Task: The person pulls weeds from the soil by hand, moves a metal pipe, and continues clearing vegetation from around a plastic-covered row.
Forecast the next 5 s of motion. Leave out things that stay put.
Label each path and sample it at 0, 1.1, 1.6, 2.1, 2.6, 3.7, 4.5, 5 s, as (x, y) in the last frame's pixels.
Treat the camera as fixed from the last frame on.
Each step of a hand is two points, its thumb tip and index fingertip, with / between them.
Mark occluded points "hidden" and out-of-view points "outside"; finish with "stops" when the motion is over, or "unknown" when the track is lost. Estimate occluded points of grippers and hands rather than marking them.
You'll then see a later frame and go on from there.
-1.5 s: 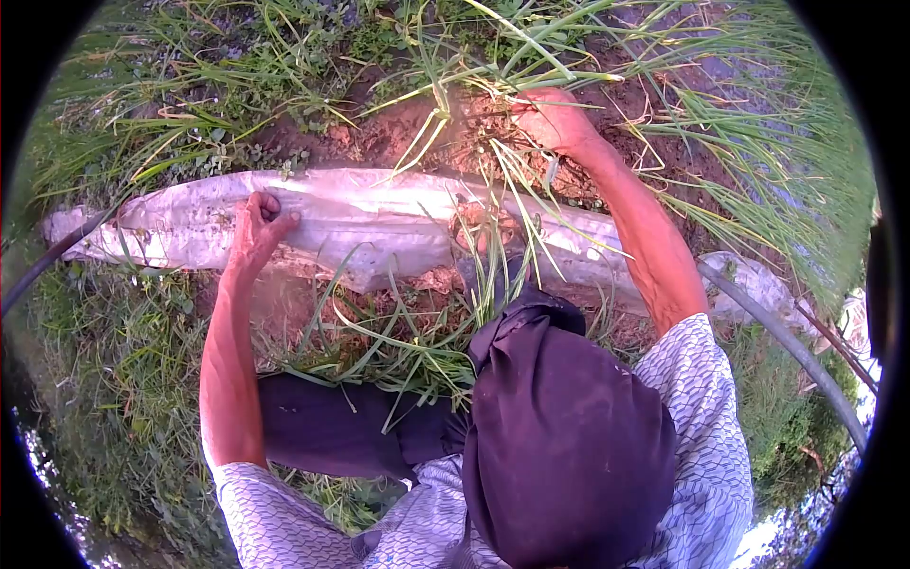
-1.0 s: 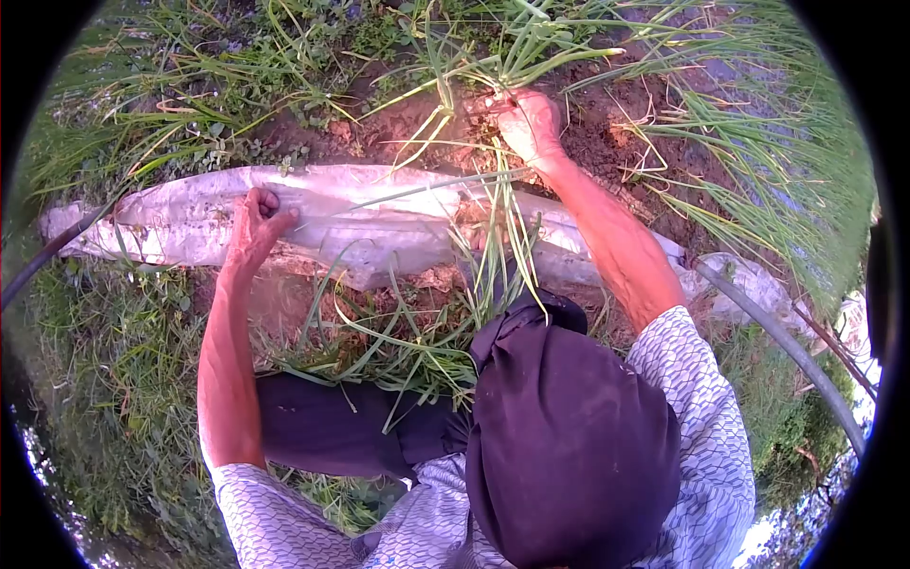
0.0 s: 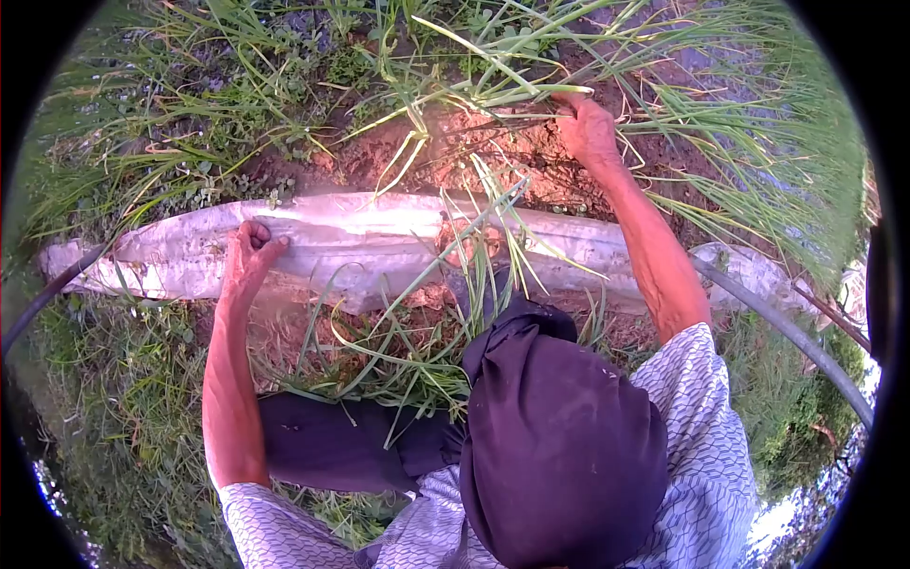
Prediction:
bunch of small green weeds: hidden (533, 56) (536, 39) (528, 39) (524, 23) (588, 36) (584, 26) (559, 16)
right hand: (563, 112)/(560, 102) (528, 60)/(531, 56) (547, 47)/(546, 33) (519, 42)/(536, 37) (517, 40)/(526, 28) (580, 47)/(588, 53) (574, 33)/(581, 31) (557, 23)/(563, 19)

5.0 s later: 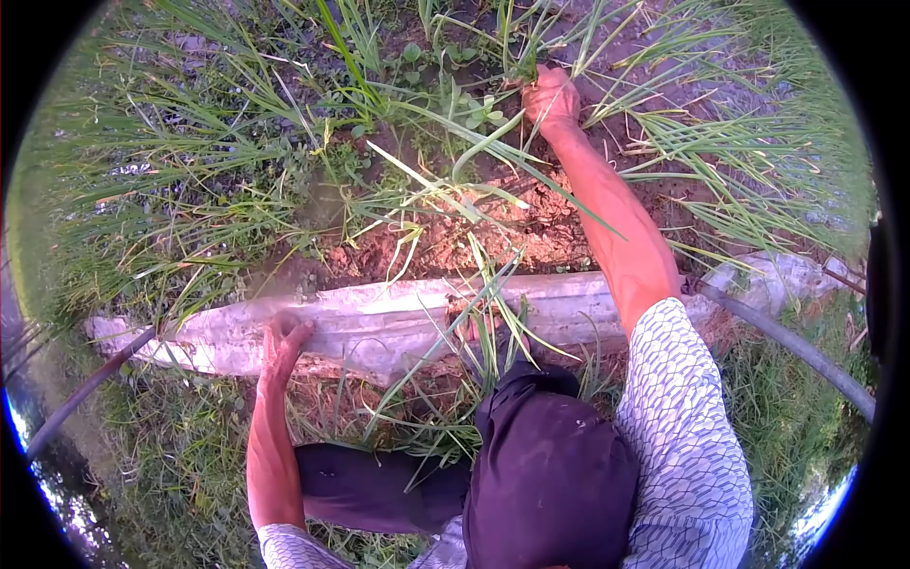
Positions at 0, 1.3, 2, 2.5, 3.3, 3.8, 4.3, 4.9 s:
bunch of small green weeds: (526, 70) (491, 54) (492, 33) (477, 33) (469, 31) (425, 69) (417, 56) (513, 34)
right hand: (525, 79)/(531, 71) (488, 67)/(489, 55) (475, 50)/(475, 38) (460, 51)/(460, 36) (465, 52)/(459, 35) (442, 79)/(438, 75) (434, 56)/(431, 50) (497, 51)/(503, 34)

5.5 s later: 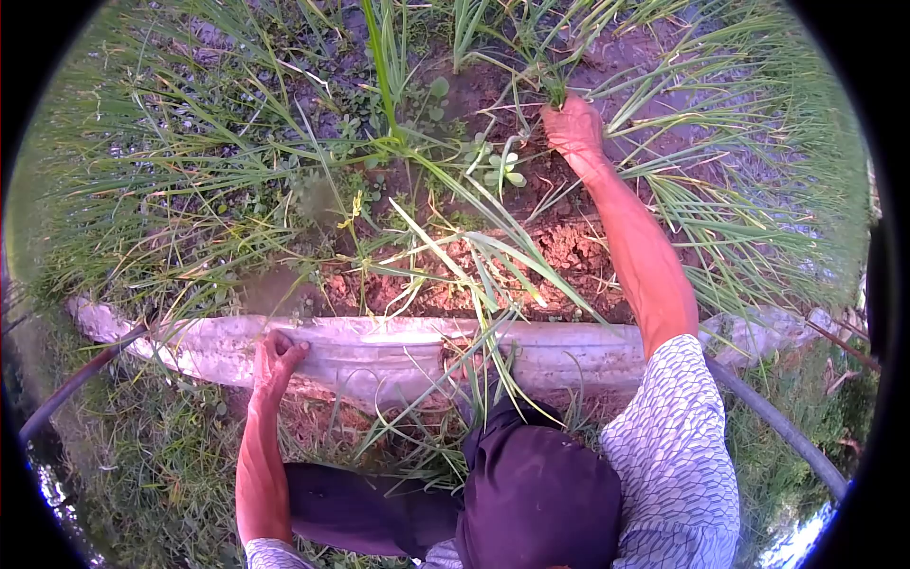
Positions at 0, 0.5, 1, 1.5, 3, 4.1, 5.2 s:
bunch of small green weeds: (553, 88) (561, 74) (570, 89) (556, 148) (500, 133) (493, 107) (417, 97)
right hand: (543, 106)/(554, 99) (556, 88)/(562, 79) (554, 107)/(548, 103) (538, 172)/(537, 157) (506, 160)/(504, 139) (477, 128)/(466, 120) (429, 116)/(430, 102)

